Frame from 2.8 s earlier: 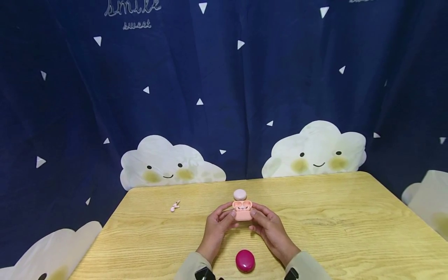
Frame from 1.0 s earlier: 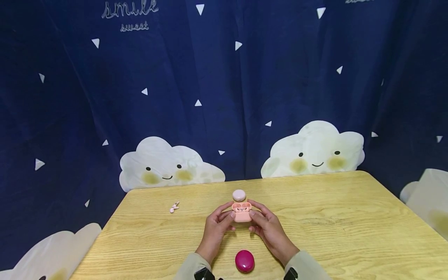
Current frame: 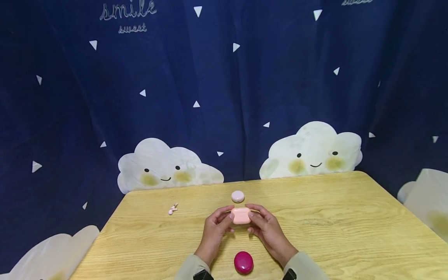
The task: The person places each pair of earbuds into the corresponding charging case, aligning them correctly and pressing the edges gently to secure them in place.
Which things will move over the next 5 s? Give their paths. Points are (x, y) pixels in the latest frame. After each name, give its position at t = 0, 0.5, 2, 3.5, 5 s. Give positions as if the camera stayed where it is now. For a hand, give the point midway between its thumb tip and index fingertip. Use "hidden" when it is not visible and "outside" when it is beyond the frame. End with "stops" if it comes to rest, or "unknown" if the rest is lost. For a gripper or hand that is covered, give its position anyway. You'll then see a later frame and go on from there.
left hand: (236, 211) (236, 211) (237, 217) stops
right hand: (250, 209) (250, 209) (247, 216) stops

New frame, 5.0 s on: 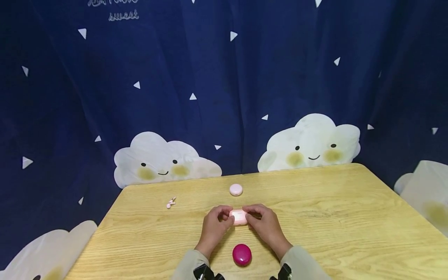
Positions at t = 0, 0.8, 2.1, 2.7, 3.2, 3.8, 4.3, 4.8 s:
left hand: (235, 214) (234, 214) (223, 186) stops
right hand: (246, 212) (246, 213) (249, 184) stops

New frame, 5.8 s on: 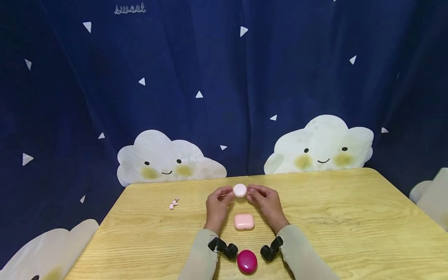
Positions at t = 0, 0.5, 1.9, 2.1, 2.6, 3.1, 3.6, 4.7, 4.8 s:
left hand: (235, 190) (237, 191) (239, 190) (241, 192) (242, 193) (242, 192) (242, 192) (231, 190) (223, 190)

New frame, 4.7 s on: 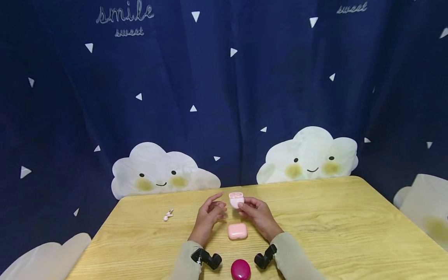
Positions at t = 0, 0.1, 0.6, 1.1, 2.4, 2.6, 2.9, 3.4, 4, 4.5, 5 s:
pale pink earbud: (166, 218) (166, 218) (166, 218) (166, 218) (168, 217) (169, 217) (167, 214) (165, 214) (164, 214) (167, 211) (178, 214)
left hand: (224, 198) (216, 199) (167, 204) (169, 214) (173, 214) (172, 212) (171, 211) (169, 212) (168, 212) (170, 210) (186, 210)

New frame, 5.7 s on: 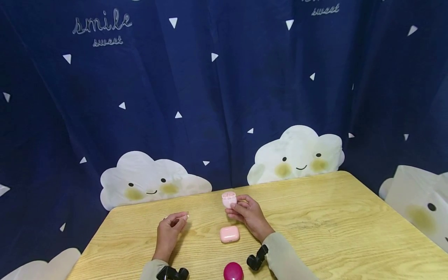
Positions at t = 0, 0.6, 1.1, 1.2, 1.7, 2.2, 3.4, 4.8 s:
pale pink earbud: (187, 216) (183, 217) (184, 213) (187, 213) (195, 209) (205, 200) (219, 194) (223, 197)
left hand: (189, 215) (187, 215) (188, 211) (190, 210) (198, 207) (207, 198) (220, 192) (224, 195)

